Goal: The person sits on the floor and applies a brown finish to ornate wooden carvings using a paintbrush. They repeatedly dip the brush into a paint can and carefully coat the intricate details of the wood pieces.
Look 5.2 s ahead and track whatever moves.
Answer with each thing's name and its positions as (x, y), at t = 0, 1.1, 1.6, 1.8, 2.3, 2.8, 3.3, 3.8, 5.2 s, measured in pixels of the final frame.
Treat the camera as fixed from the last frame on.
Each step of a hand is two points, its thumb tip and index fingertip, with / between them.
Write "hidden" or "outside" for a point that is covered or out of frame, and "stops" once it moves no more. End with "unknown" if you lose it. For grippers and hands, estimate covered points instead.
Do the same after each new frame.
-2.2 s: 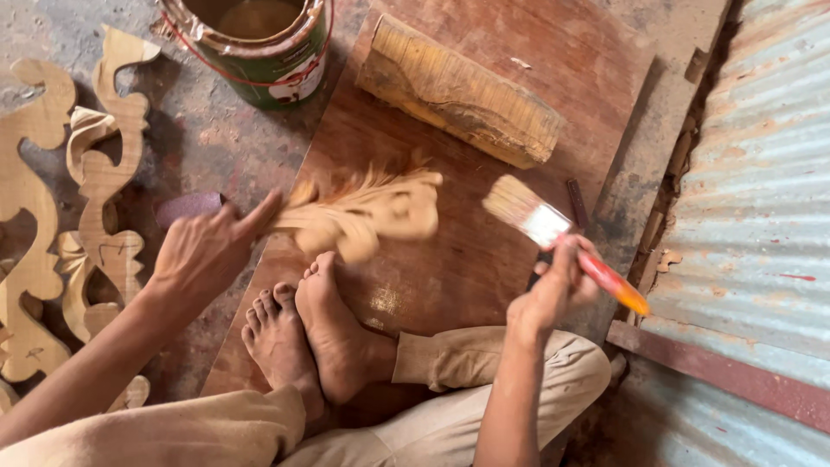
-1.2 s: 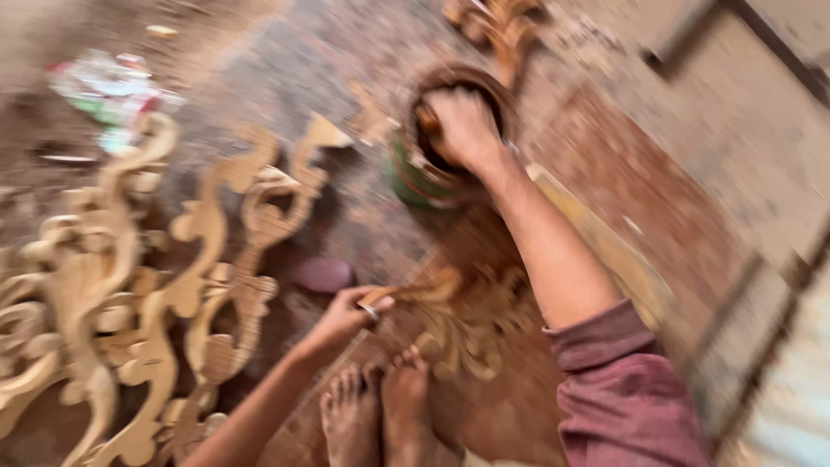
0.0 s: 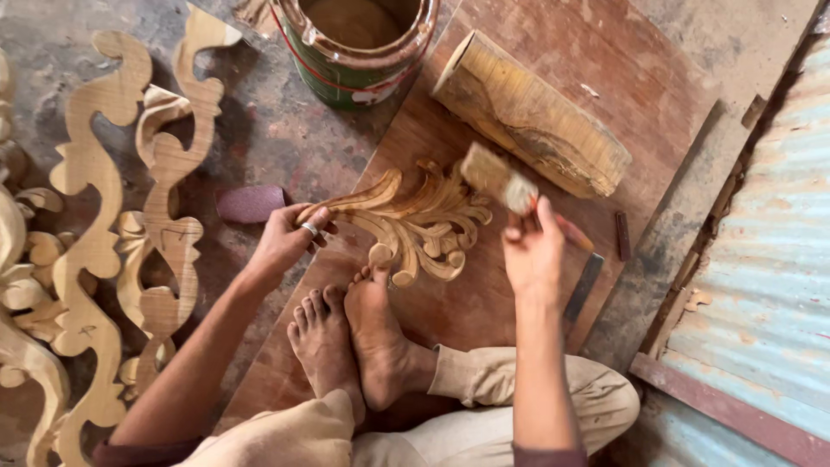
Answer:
paintbrush with red and orange handle: (527, 200) (490, 196) (466, 174) (483, 166) (486, 208) (454, 228) (389, 225) (364, 230) (383, 249)
leaf-shaped wooden carving: (409, 221) (404, 216) (400, 215) (399, 211) (401, 211) (402, 216) (412, 199) (410, 197) (403, 194)
left hand: (326, 212)/(332, 214) (320, 211)/(327, 217) (318, 211)/(325, 216) (318, 211)/(325, 214) (317, 211)/(323, 215) (316, 208)/(323, 214) (277, 190)/(331, 206) (249, 183)/(326, 200) (244, 185)/(318, 201)
right hand: (544, 200)/(540, 201) (491, 198)/(494, 196) (465, 175)/(471, 170) (473, 172)/(479, 169) (478, 209)/(480, 206) (442, 216)/(443, 212) (388, 230)/(382, 228) (375, 238)/(363, 232) (371, 249)/(375, 242)

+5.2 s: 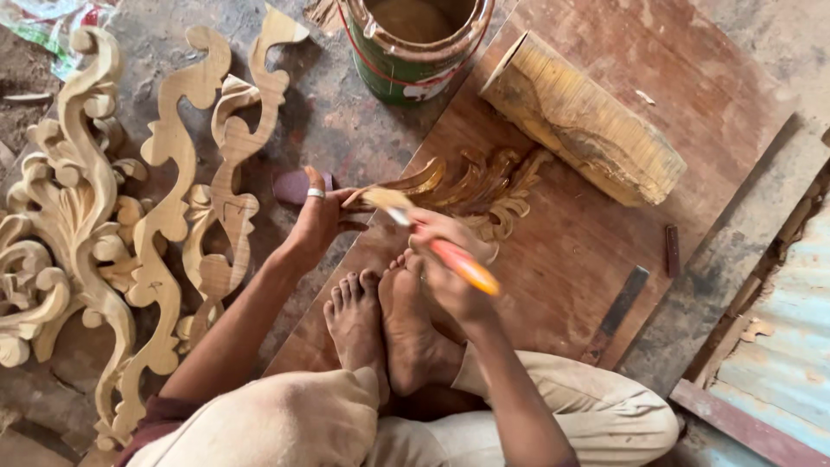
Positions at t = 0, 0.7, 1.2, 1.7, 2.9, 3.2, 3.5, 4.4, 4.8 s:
paintbrush with red and orange handle: (431, 240) (464, 251) (475, 259) (480, 262) (495, 242) (478, 245) (470, 254) (492, 303) (482, 306)
leaf-shaped wooden carving: (454, 192) (449, 199) (450, 187) (449, 188) (445, 198) (444, 195) (444, 194) (442, 197) (441, 209)
left hand: (307, 171)/(372, 193) (315, 170)/(367, 191) (345, 180)/(358, 203) (351, 190)/(360, 198) (349, 191)/(359, 198) (349, 192)/(359, 197) (349, 193)/(358, 200) (346, 189)/(355, 194) (349, 195)/(356, 201)
right hand: (419, 240)/(423, 232) (464, 254)/(467, 251) (470, 261)/(471, 257) (470, 266)/(467, 261) (480, 241)/(488, 238) (467, 243)/(472, 236) (469, 260)/(473, 253) (479, 300)/(483, 297) (481, 309)/(479, 308)

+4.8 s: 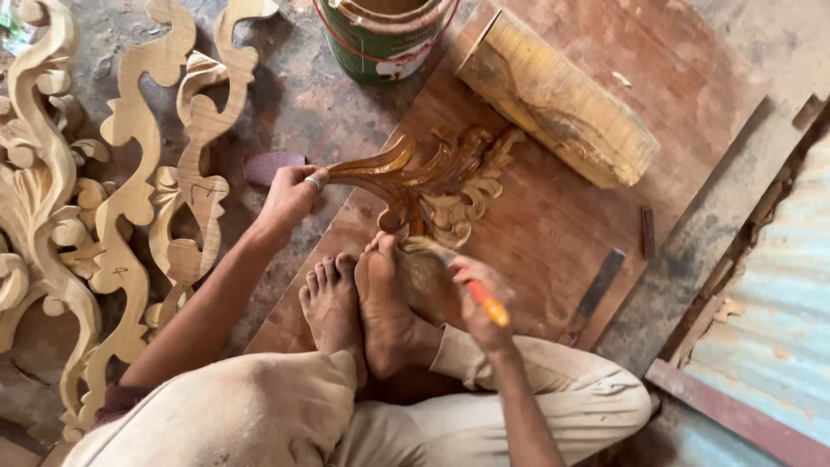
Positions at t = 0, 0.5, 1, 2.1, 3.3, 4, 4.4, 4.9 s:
paintbrush with red and orange handle: (463, 276) (486, 242) (530, 256) (513, 272) (496, 261) (500, 285) (545, 288) (490, 284)
leaf-shaped wooden carving: (421, 180) (423, 170) (426, 175) (426, 178) (424, 181) (467, 191) (478, 193) (485, 206)
left hand: (324, 168)/(333, 175) (321, 167)/(330, 177) (322, 169)/(330, 179) (322, 166)/(328, 185) (316, 168)/(324, 183) (407, 230)/(398, 216) (420, 246)/(410, 229) (425, 257)/(419, 237)
right hand: (462, 279)/(461, 279) (478, 244)/(480, 240) (514, 257)/(516, 258) (504, 265)/(505, 265) (496, 257)/(494, 253) (496, 284)/(496, 270) (533, 281)/(538, 276) (486, 291)/(485, 277)

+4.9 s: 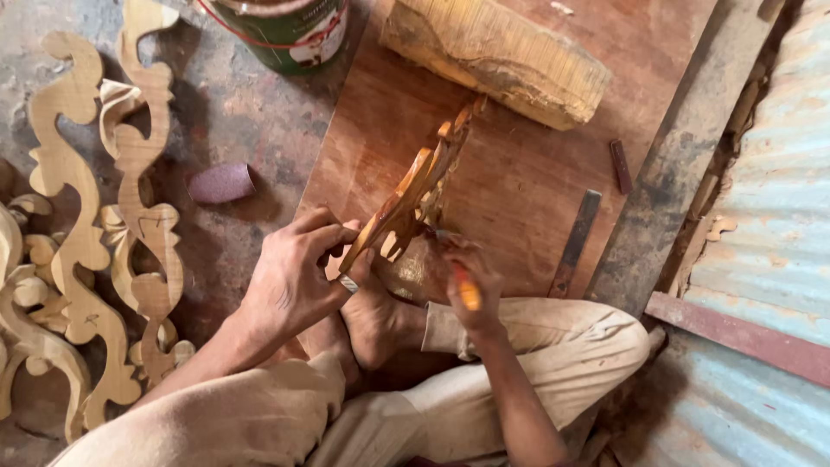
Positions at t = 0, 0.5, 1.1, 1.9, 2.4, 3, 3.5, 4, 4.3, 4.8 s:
paintbrush with red and orange handle: (455, 266) (450, 267) (440, 256) (478, 254) (620, 321) (570, 297) (517, 183) (531, 187) (522, 206) (530, 224)
leaf-shaped wooden carving: (415, 191) (401, 184) (403, 178) (401, 191) (431, 212) (391, 134) (385, 136) (415, 155) (416, 153) (426, 166)
left hand: (363, 255)/(355, 235) (321, 225)/(312, 213) (320, 222)/(312, 213) (326, 256)/(318, 184) (371, 250)/(402, 231) (310, 105)/(301, 97) (291, 180)/(298, 157) (333, 196)/(330, 178) (337, 182)/(326, 165) (330, 195)/(330, 176)
right hand: (453, 274)/(448, 260) (436, 242)/(439, 242) (444, 260)/(441, 250) (467, 247)/(470, 244) (606, 313)/(621, 312) (555, 290)/(571, 279) (495, 182)/(503, 183) (518, 177)/(528, 176) (508, 199)/(516, 197) (499, 201)/(511, 198)

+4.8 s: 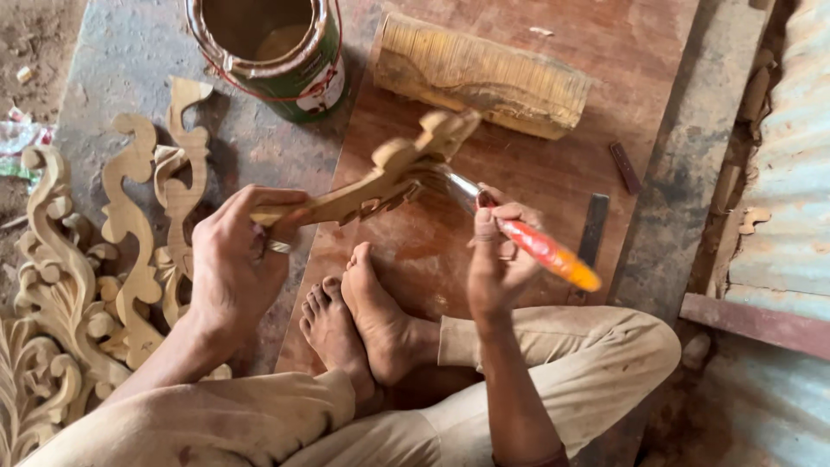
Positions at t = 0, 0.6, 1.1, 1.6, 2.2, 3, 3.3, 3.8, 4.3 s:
paintbrush with red and orange handle: (506, 224) (547, 234) (484, 200) (484, 197) (558, 236) (522, 249) (625, 300) (506, 249) (444, 153)
leaf-shaped wooden carving: (383, 175) (376, 165) (377, 163) (381, 161) (388, 178) (387, 179) (402, 218) (365, 198) (366, 199)
left hand: (297, 207)/(296, 191) (290, 202)/(287, 188) (303, 203)/(296, 188) (301, 202)/(295, 189) (296, 223)/(298, 190) (298, 209)/(298, 190) (343, 270)/(353, 246) (308, 285)/(278, 239) (313, 262)/(314, 250)
right hand: (473, 206)/(484, 201) (529, 226)/(541, 223) (472, 198)/(483, 197) (473, 191)/(480, 191) (538, 226)/(549, 223) (501, 236)/(516, 233) (608, 281)/(632, 281) (491, 244)/(502, 238) (430, 151)/(435, 144)

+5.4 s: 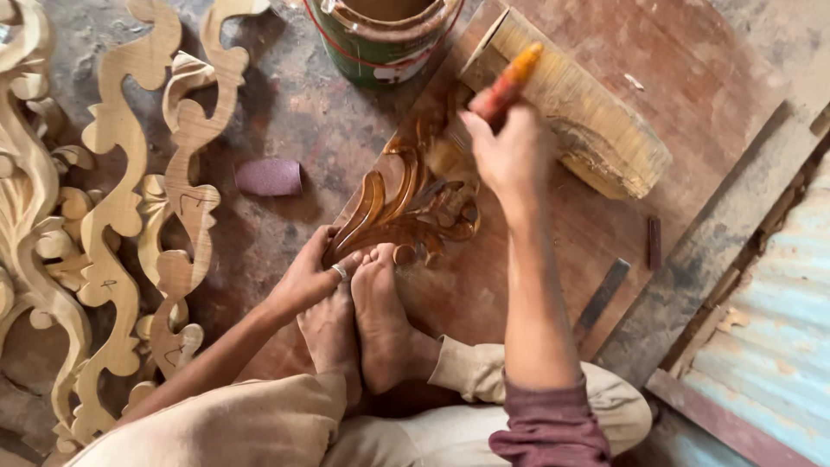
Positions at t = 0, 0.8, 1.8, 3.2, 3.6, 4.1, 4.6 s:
paintbrush with red and orange handle: (488, 109) (462, 169) (393, 233) (399, 11) (446, 33) (553, 50) (572, 156)
leaf-shaped wooden carving: (412, 195) (412, 190) (425, 174) (436, 206) (444, 185) stops
left hand: (358, 258)/(352, 236) (363, 262)/(355, 238) (316, 230)/(356, 231) (349, 225)/(370, 231) (359, 233)/(374, 236) stops
right hand: (463, 119)/(471, 112) (446, 167)/(446, 163) (396, 240)/(387, 235) (414, 47)/(408, 31) (446, 41)/(427, 20) (570, 47)/(570, 46) (569, 148)/(576, 147)

